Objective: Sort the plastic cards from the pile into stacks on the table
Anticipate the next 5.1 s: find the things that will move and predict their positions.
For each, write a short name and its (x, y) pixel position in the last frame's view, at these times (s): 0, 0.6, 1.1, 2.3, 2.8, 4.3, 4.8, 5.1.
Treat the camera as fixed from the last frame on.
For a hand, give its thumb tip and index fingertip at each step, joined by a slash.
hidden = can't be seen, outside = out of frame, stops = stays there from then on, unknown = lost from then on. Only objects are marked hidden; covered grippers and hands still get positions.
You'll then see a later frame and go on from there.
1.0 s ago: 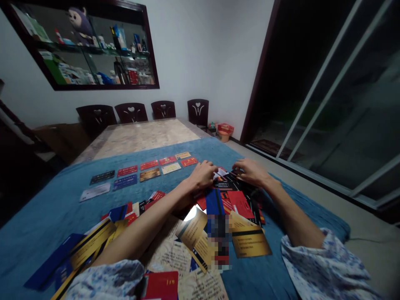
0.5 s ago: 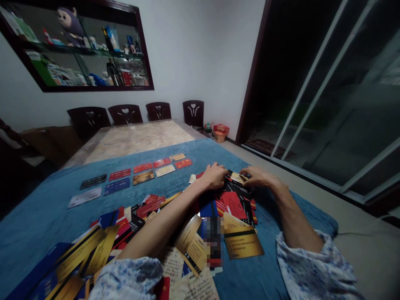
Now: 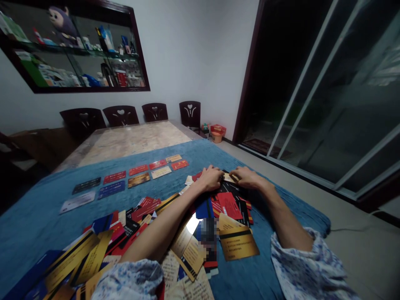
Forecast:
pale gold card: (229, 178) (224, 178) (226, 177) (226, 174) (223, 171) (219, 163) (210, 166) (206, 168)
left hand: (220, 180)/(223, 180) (220, 178)/(220, 181) (220, 180)/(221, 182) (215, 173)/(218, 176) (210, 171)/(217, 168) (210, 173)/(210, 161) (198, 173)/(202, 163) (195, 172)/(198, 166)

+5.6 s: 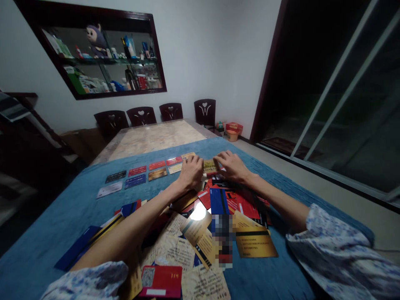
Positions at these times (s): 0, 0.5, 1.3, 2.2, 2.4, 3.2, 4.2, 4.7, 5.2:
pale gold card: (210, 166) (191, 162) (176, 167) (175, 169) (176, 168) stops
left hand: (200, 172)/(203, 165) (183, 171)/(185, 165) (172, 175)/(172, 173) (170, 176)/(171, 175) (173, 177)/(173, 175) (173, 173)/(176, 168) (212, 175)/(217, 171) (230, 176)/(238, 178) (225, 172)/(233, 173)
right hand: (216, 170)/(213, 161) (201, 167)/(197, 160) (186, 169)/(182, 166) (183, 168)/(183, 167) (183, 168)/(182, 167) (192, 165)/(190, 161) (240, 171)/(238, 169) (243, 177)/(243, 177) (235, 172)/(232, 172)

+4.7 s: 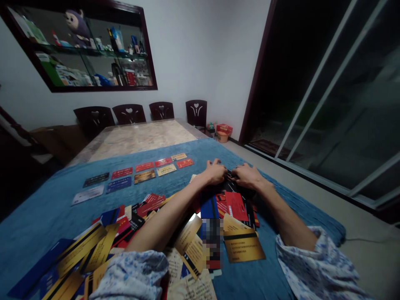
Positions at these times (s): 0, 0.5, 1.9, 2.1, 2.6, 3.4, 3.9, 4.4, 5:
black card with white text: hidden (223, 173) (219, 166) (220, 166) (219, 165) (221, 162) (221, 163) (217, 166) (211, 170)
left hand: (220, 178)/(228, 180) (215, 174)/(223, 175) (209, 167)/(215, 166) (212, 165)/(217, 165) (208, 164)/(213, 160) (213, 170)/(213, 158) (211, 170)/(213, 160) (207, 171)/(210, 164) (203, 176)/(203, 170)
right hand: (232, 179)/(232, 178) (225, 174)/(221, 173) (227, 165)/(224, 168) (229, 164)/(223, 164) (230, 167)/(224, 162) (228, 169)/(224, 158) (227, 169)/(225, 157) (224, 171)/(222, 161) (219, 175)/(216, 167)

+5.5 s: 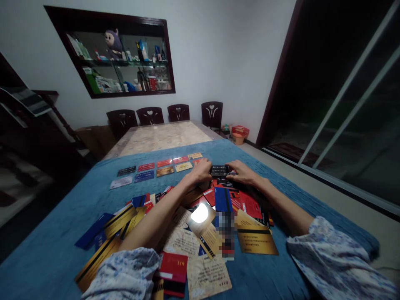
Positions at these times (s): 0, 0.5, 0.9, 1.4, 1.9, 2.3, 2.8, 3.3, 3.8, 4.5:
black card with white text: (219, 170) (208, 171) (199, 174) (186, 177) (174, 179) (164, 178) (152, 176) (143, 176) (134, 175) (128, 173)
left hand: (212, 177)/(211, 170) (200, 177)/(201, 172) (189, 181)/(192, 173) (177, 184)/(179, 177) (165, 187)/(169, 179) (154, 187)/(158, 179) (141, 185)/(146, 178) (132, 185)/(137, 179) (126, 182)/(129, 177) (117, 179)/(123, 176)
right hand: (226, 176)/(224, 170) (217, 177)/(216, 172) (208, 178)/(207, 175) (195, 181)/(194, 177) (184, 182)/(183, 178) (175, 181)/(173, 177) (163, 178)/(162, 175) (153, 178)/(153, 175) (143, 176)/(144, 173) (136, 174)/(136, 171)

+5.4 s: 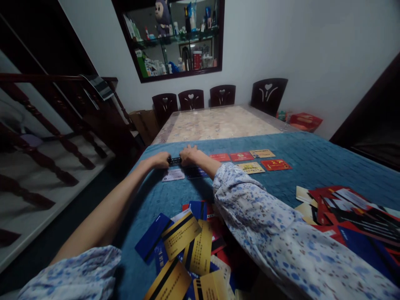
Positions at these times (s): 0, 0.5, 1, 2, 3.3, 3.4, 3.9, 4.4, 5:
blue card with magnetic stripe: hidden hidden hidden hidden (382, 261) (378, 259) (347, 234) (350, 229) (347, 223)
left hand: (166, 167)/(170, 164) (168, 167)/(170, 166) (168, 164)/(169, 163) (188, 159)/(189, 150) (392, 287)/(366, 253) (380, 278)/(362, 249) (332, 239)/(328, 232) (348, 246)/(328, 237) (337, 236)/(323, 234)

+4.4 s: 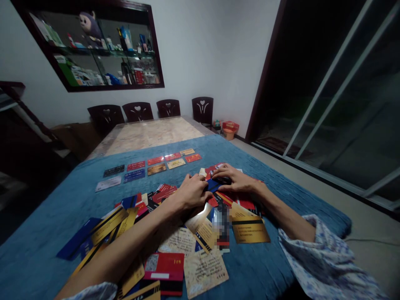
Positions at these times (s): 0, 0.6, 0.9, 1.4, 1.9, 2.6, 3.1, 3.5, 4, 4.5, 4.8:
blue card with magnetic stripe: (213, 185) (212, 183) (213, 182) (210, 179) (210, 173) (210, 172) (208, 173) (208, 173) (202, 174) (189, 174) (177, 176)
left hand: (210, 193)/(207, 193) (207, 191)/(206, 193) (206, 186)/(207, 191) (203, 180)/(201, 189) (199, 176)/(203, 184) (198, 180)/(207, 169) (200, 180)/(206, 167) (197, 181)/(202, 168) (193, 183)/(197, 169) (179, 185)/(183, 173) (167, 186)/(173, 175)
right hand: (217, 191)/(210, 182) (216, 188)/(211, 183) (217, 184)/(211, 181) (217, 175)/(211, 176) (217, 170)/(213, 170) (218, 174)/(210, 167) (216, 176)/(208, 166) (213, 179)/(207, 165) (208, 180)/(202, 166) (196, 180)/(190, 170) (186, 182)/(180, 171)

